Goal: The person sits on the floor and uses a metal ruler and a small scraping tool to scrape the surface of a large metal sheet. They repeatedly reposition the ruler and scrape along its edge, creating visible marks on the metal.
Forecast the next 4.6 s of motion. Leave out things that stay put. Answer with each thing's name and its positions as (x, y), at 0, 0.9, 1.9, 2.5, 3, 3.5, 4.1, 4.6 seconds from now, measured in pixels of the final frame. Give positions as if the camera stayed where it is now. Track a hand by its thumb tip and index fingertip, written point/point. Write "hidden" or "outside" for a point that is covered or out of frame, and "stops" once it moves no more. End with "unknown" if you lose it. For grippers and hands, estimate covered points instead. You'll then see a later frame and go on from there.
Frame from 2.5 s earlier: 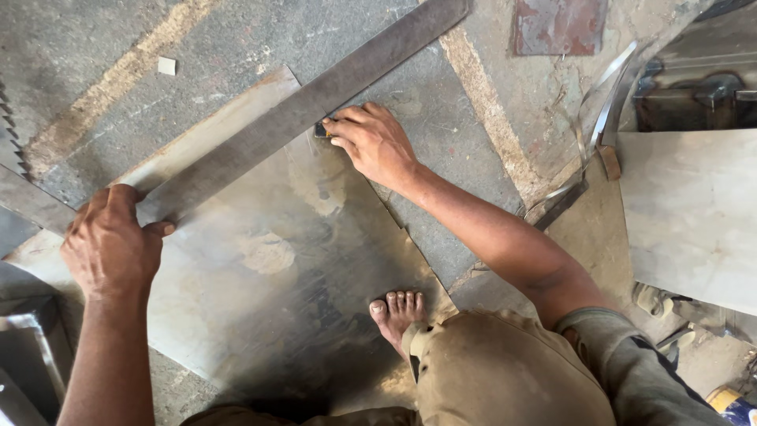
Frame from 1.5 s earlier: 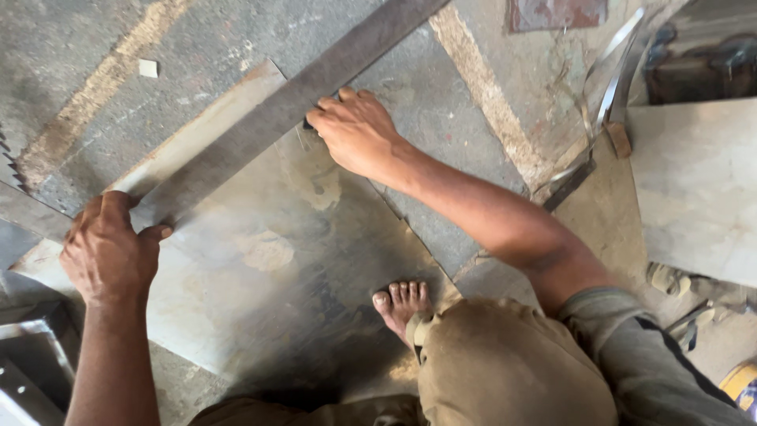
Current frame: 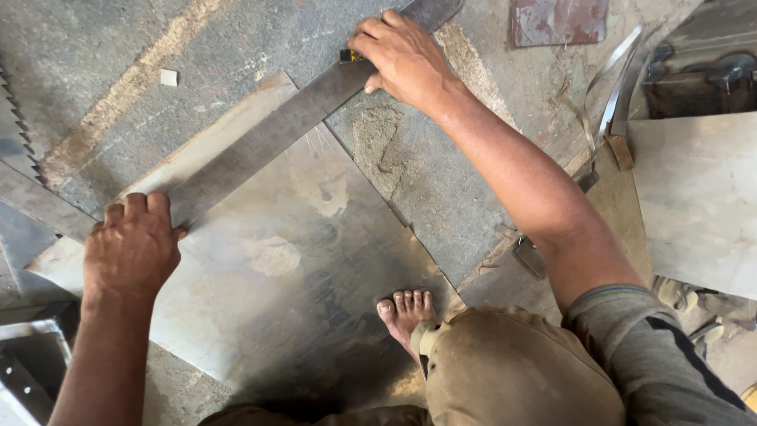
L-shaped steel ruler: (302, 112) (272, 148) (306, 167) (186, 153) (210, 144) (201, 126) (124, 126) (103, 141)
small yellow-handled scraping tool: (351, 56) (290, 138) (344, 238) (218, 137) (218, 140) (201, 142) (149, 100) (178, 60)
large metal sheet: (266, 272) (266, 272) (266, 272) (266, 272) (266, 272) (266, 272) (266, 272) (362, 318)
left hand: (181, 231)/(151, 215) (181, 230)/(147, 213) (294, 311)/(251, 307) (223, 259)/(178, 268) (246, 252)/(203, 256) (252, 249)/(208, 250) (255, 296)/(231, 329) (467, 285)/(468, 280)
right hand: (370, 91)/(350, 42) (308, 163)/(287, 122) (315, 219)/(285, 202) (204, 135)/(181, 106) (220, 139)/(173, 115) (197, 140)/(138, 113) (139, 123)/(89, 85) (185, 102)/(159, 46)

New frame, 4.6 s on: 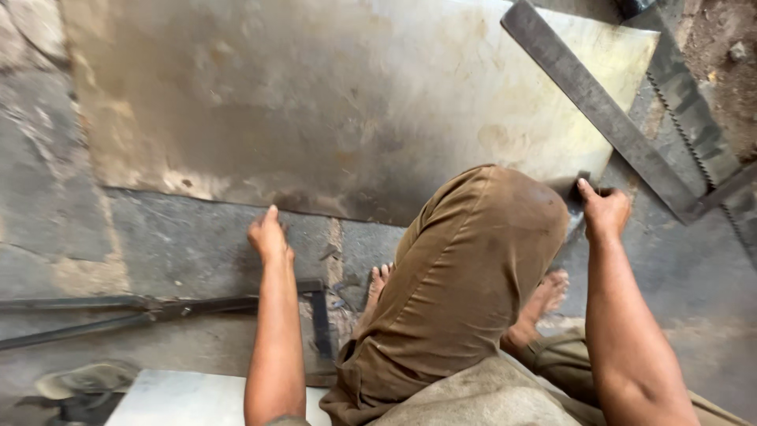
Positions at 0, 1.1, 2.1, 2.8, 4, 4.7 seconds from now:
L-shaped steel ruler: (606, 116) (606, 116) (536, 118) (527, 122) stops
small yellow-handled scraping tool: (588, 189) (565, 250) (605, 163) (608, 191) (582, 174) (540, 190)
large metal sheet: (337, 101) (349, 123) stops
left hand: (274, 204)/(274, 206) (386, 142)/(372, 106) (482, 105)/(490, 78) (472, 110)/(478, 81) (479, 109)/(482, 79) (485, 111)/(491, 80)
right hand: (576, 172)/(597, 186) (560, 242)/(586, 238) (597, 175)/(616, 163) (603, 195)/(611, 186) (577, 179)/(586, 172) (529, 194)/(534, 192)

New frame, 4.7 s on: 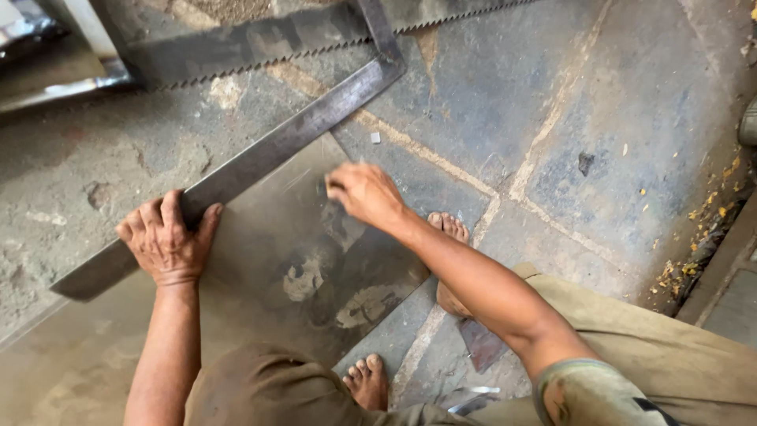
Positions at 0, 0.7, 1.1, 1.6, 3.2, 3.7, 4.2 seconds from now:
L-shaped steel ruler: (242, 172) (245, 171) (244, 170) (246, 167) (243, 153) (164, 228) outside
small yellow-handled scraping tool: (332, 185) (301, 162) (322, 194) (306, 173) (331, 208) (686, 146) (224, 170)
left hand: (216, 210)/(177, 200) (223, 207)/(182, 197) (223, 207)/(183, 195) (224, 203)/(183, 191) (222, 193)/(177, 178) (153, 280)/(90, 276) (181, 236)/(160, 227)
right hand: (330, 201)/(331, 191) (306, 171)/(302, 159) (325, 194)/(324, 186) (310, 188)/(305, 177) (348, 213)/(344, 202) (680, 164)/(690, 140) (223, 216)/(184, 150)

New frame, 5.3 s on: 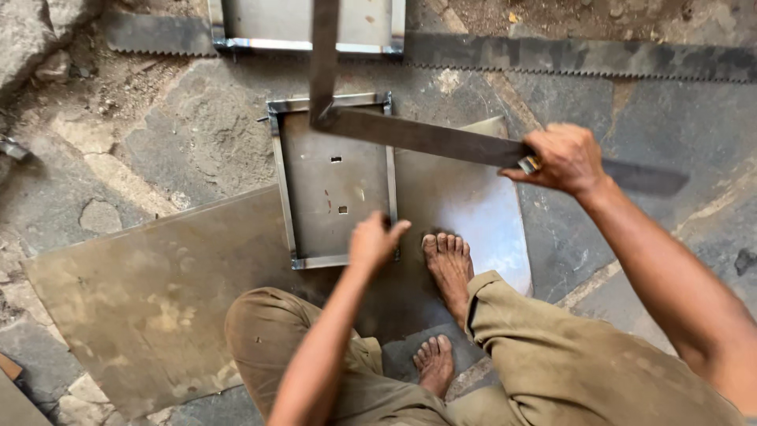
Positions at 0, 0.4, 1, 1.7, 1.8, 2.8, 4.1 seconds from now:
L-shaped steel ruler: (491, 150) (462, 115) (443, 111) (440, 115) (441, 122) (441, 220) (528, 129)
small yellow-handled scraping tool: (530, 163) (493, 123) (475, 114) (477, 117) (479, 128) (474, 225) (579, 206)
rectangular metal tray with two slots: (336, 181) (337, 184) (337, 184) (337, 184) (337, 184) (337, 184) (306, 89)
left hand: (399, 214)/(375, 211) (285, 113)/(280, 85) (274, 117)/(272, 99) (271, 116)/(271, 101) (277, 127)/(274, 109) (288, 226)/(287, 215) (278, 160)/(253, 146)
right hand: (501, 173)/(533, 155) (471, 133)/(502, 109) (461, 131)/(485, 104) (460, 133)/(486, 107) (467, 144)/(490, 117) (462, 237)/(482, 215) (545, 207)/(574, 198)

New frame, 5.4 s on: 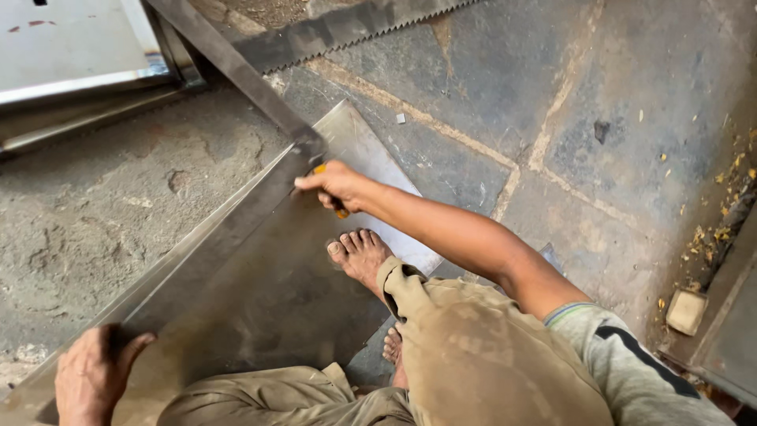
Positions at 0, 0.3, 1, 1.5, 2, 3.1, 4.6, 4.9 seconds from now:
L-shaped steel ruler: (213, 254) (210, 237) (217, 235) (215, 239) (209, 242) (200, 246) (203, 246) (207, 245)
small yellow-handled scraping tool: (330, 189) (333, 181) (304, 176) (308, 178) (297, 188) hidden hidden hidden
rectangular metal tray with two slots: (65, 33) (65, 33) outside outside (64, 30) hidden hidden hidden
rectangular metal tray: (95, 71) (95, 71) (95, 71) (95, 71) (27, 22) hidden hidden hidden
left hand: (154, 331)/(115, 330) (150, 311)/(109, 307) (154, 117)/(121, 54) outside outside unknown
right hand: (297, 181)/(308, 183) (292, 192)/(275, 169) (285, 186)/(277, 179) (288, 184)/(281, 177) (291, 186)/(284, 177) (283, 194)/(279, 187) (266, 187)/(266, 183) (266, 187)/(266, 183)

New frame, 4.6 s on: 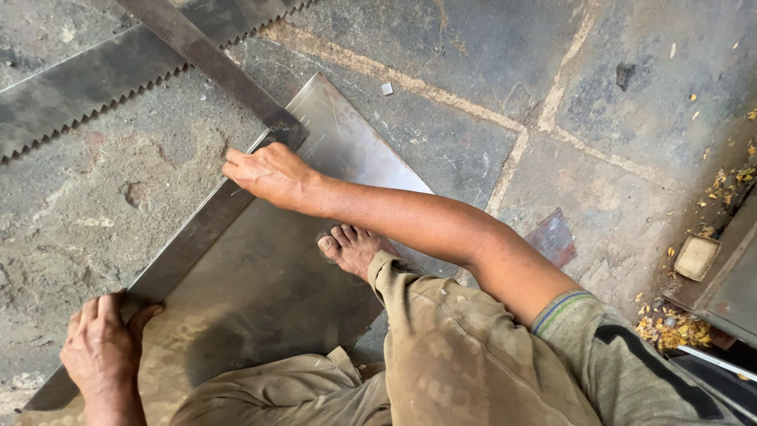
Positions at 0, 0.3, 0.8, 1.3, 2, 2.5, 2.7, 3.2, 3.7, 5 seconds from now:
small yellow-handled scraping tool: hidden hidden (272, 171) (271, 204) (263, 203) (260, 207) (270, 204) (313, 160) (264, 162) (267, 197)
left hand: (161, 307)/(116, 312) (163, 303)/(120, 310) (170, 292)/(132, 290) (175, 284)/(143, 289) (173, 282)/(146, 286) (176, 283)/(145, 283) (175, 281)/(148, 284) (179, 269)/(147, 264) (178, 286)/(149, 284) (168, 281)/(133, 279)
right hand: (244, 177)/(242, 173) (244, 177)/(242, 173) (269, 170)/(254, 159) (278, 205)/(255, 188) (280, 213)/(270, 207) (270, 212)/(255, 203) (294, 211)/(279, 206) (320, 178)/(302, 155) (273, 156)/(264, 155) (280, 204)/(268, 190)

